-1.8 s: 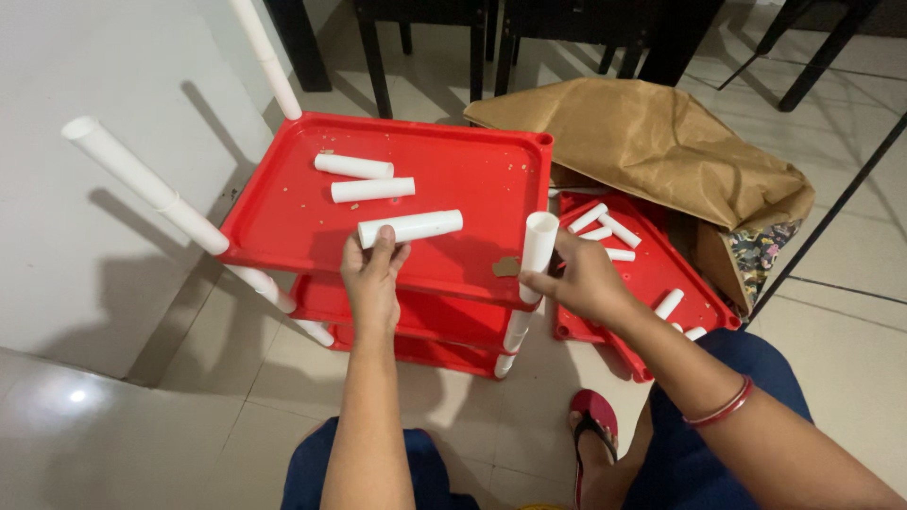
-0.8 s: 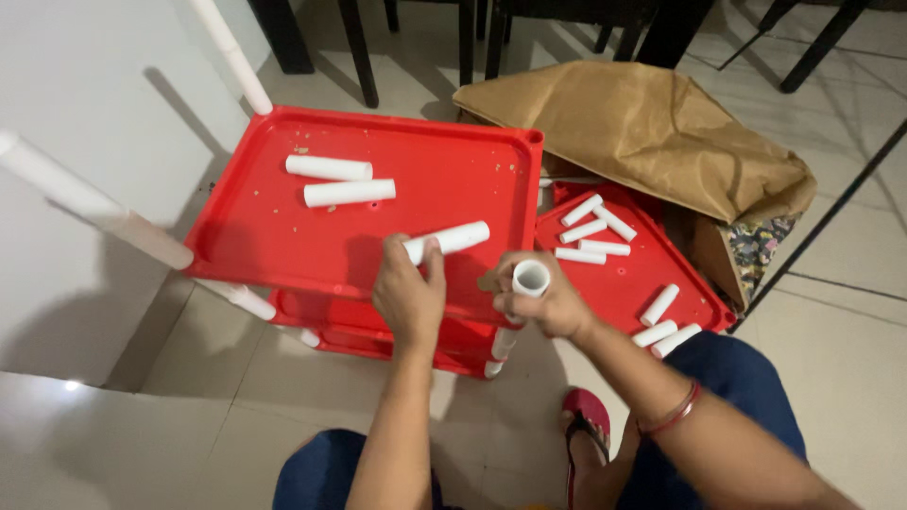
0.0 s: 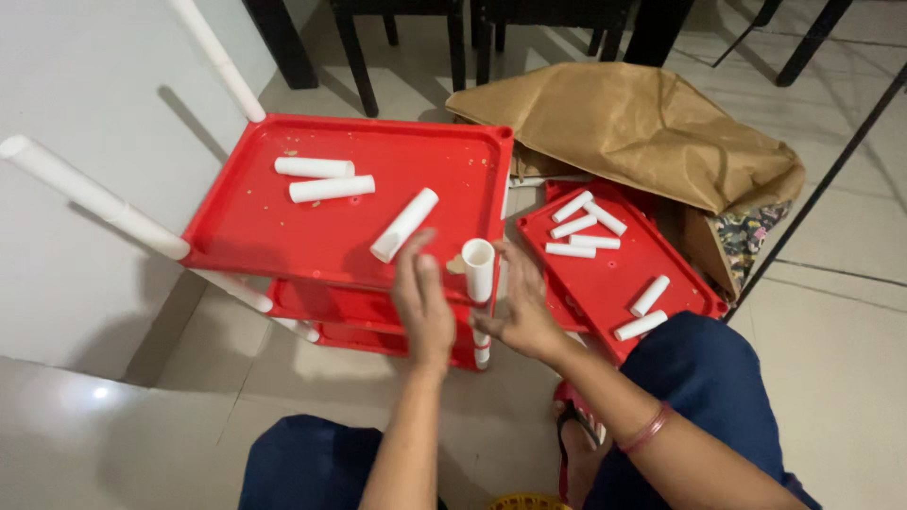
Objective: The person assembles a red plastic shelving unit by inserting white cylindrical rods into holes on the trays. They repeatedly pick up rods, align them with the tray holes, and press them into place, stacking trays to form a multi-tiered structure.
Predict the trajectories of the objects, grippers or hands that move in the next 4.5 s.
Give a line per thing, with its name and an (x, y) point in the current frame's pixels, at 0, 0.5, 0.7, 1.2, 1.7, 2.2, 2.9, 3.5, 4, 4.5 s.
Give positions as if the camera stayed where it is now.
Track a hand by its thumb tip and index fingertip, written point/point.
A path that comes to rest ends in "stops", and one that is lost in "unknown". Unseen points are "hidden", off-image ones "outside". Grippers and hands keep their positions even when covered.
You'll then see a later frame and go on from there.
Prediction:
white plastic rod: (404, 224) (404, 224) (404, 224) (404, 224) (346, 191) (340, 173) (472, 163) (493, 164) (489, 159) (497, 135)
white plastic rod: (479, 271) (454, 281) (452, 289) (467, 257) (466, 243) (466, 243) (482, 242) hidden hidden hidden
left hand: (435, 256)/(431, 235) (475, 250)/(464, 263) (478, 264)/(465, 271) (502, 251)/(486, 252) (347, 227)/(301, 200) (321, 154)/(297, 136) (445, 125)/(424, 96) (483, 147)/(454, 126) (504, 157)/(481, 169) (528, 226)/(504, 208)
right hand: (475, 315)/(497, 246) (493, 273)/(487, 263) (456, 279)/(490, 240) (463, 269)/(492, 215) (468, 219)/(473, 212) (484, 257)/(468, 211) (467, 252)/(457, 238) (461, 261)/(455, 246) (451, 255)/(460, 257) (464, 273)/(471, 241)

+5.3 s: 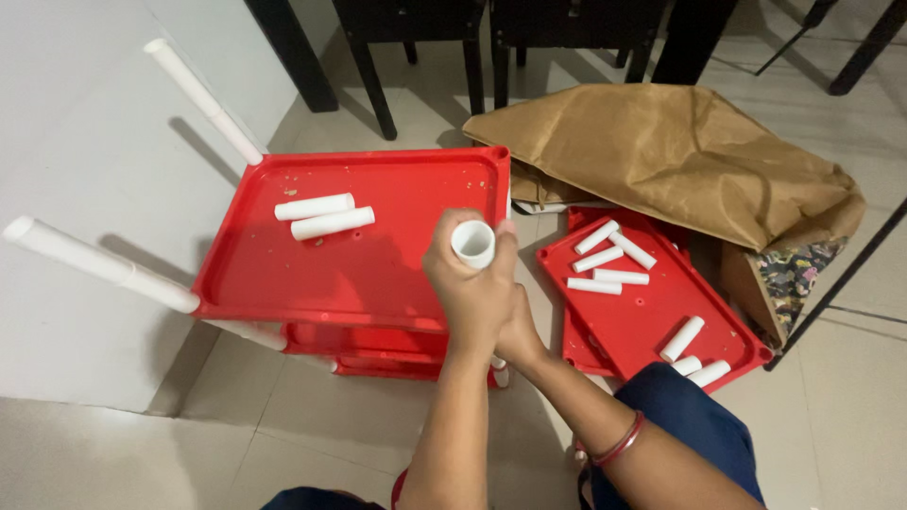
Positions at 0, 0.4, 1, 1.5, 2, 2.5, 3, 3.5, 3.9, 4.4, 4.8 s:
red plastic shelving unit: (363, 248) (363, 248) (359, 251) (359, 252) (350, 261) (351, 246) (354, 234) (354, 234) (354, 234) (357, 240) (359, 240)
white plastic rod: (476, 255) (479, 265) (474, 262) (467, 265) (339, 343) (159, 303) (123, 288) stops
white plastic rod: hidden hidden (485, 311) (478, 314) (384, 375) (237, 341) (213, 326) stops
white plastic rod: (333, 222) (333, 222) (333, 222) (333, 222) (333, 222) (333, 222) (333, 222) (396, 167) (363, 225) (371, 307) (397, 310)
left hand: (507, 224)/(487, 232) (530, 268)/(503, 265) (512, 271)/(489, 272) (505, 316)/(469, 292) (411, 381)/(381, 334) (275, 349)/(200, 336) (342, 258)/(319, 242) (416, 205)/(406, 199) (395, 261)/(386, 228) (370, 281)/(359, 265) (430, 268)/(416, 283)
right hand: (462, 309)/(467, 288) (463, 323)/(467, 294) (491, 323)/(472, 283) (509, 287)/(482, 257) (492, 273)/(464, 260) (423, 318)/(404, 306) (471, 279)/(458, 248) (476, 281)/(464, 238) (463, 269)/(459, 240) (451, 291)/(455, 263) (447, 295)/(455, 266)

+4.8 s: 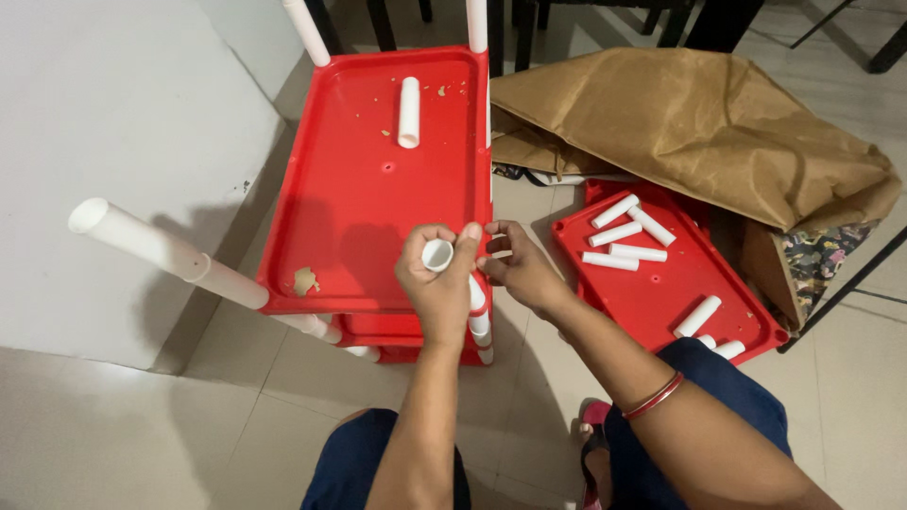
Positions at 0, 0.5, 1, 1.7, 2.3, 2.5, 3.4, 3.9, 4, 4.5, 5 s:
white plastic rod: (453, 275) (475, 277) (473, 276) (479, 274) (473, 281) (479, 287) (479, 287) (479, 287) (479, 287) (502, 286) (494, 283)
white plastic rod: (410, 112) (410, 112) (410, 112) (410, 112) (410, 112) (410, 112) (364, 176) (375, 271) (457, 266) (538, 208) (482, 245)
left hand: (475, 231)/(459, 246) (510, 264)/(487, 269) (491, 237)/(478, 255) (514, 272)/(497, 275) (492, 305)/(486, 271) (419, 182)/(412, 161) (372, 232)/(346, 217) (420, 266)/(390, 237) (473, 278)/(434, 241) (513, 305)/(463, 241) (511, 285)/(486, 235)
right hand: (481, 260)/(488, 230) (485, 270)/(494, 229) (473, 253)/(469, 244) (477, 265)/(493, 235) (478, 267)/(495, 236) (475, 257)/(495, 242) (467, 254)/(494, 208) (521, 232)/(502, 196) (511, 245)/(482, 218) (537, 186)/(546, 127) (487, 226)/(483, 178)

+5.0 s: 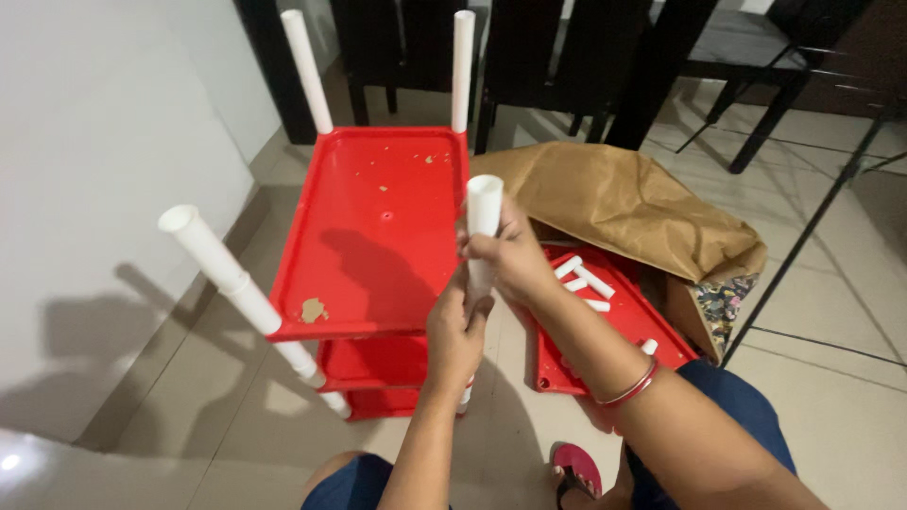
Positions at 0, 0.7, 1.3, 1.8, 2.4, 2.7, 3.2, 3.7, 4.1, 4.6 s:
red plastic shelving unit: (383, 245) (383, 245) (383, 245) (383, 245) (383, 245) (383, 245) (383, 245) (383, 245) (383, 245) (402, 243)
white plastic rod: (482, 229) (477, 238) (484, 219) (486, 211) (492, 226) (493, 222) (494, 226) (492, 213) (485, 226) (483, 275)
left hand: (488, 299)/(467, 258) (478, 295)/(466, 266) (489, 306)/(483, 281) (495, 279)/(487, 268) (493, 297)/(483, 296) (493, 294)/(482, 290) (505, 279)/(495, 263) (500, 282)/(491, 264) (499, 274)/(482, 255) (485, 314)/(475, 294)
right hand: (471, 245)/(466, 209) (458, 264)/(456, 238) (460, 263)/(464, 246) (442, 241)/(455, 236) (452, 260)/(434, 237) (453, 265)/(452, 254) (450, 224)/(465, 232) (465, 244)/(465, 238) (446, 224)/(459, 231) (429, 260)/(452, 264)

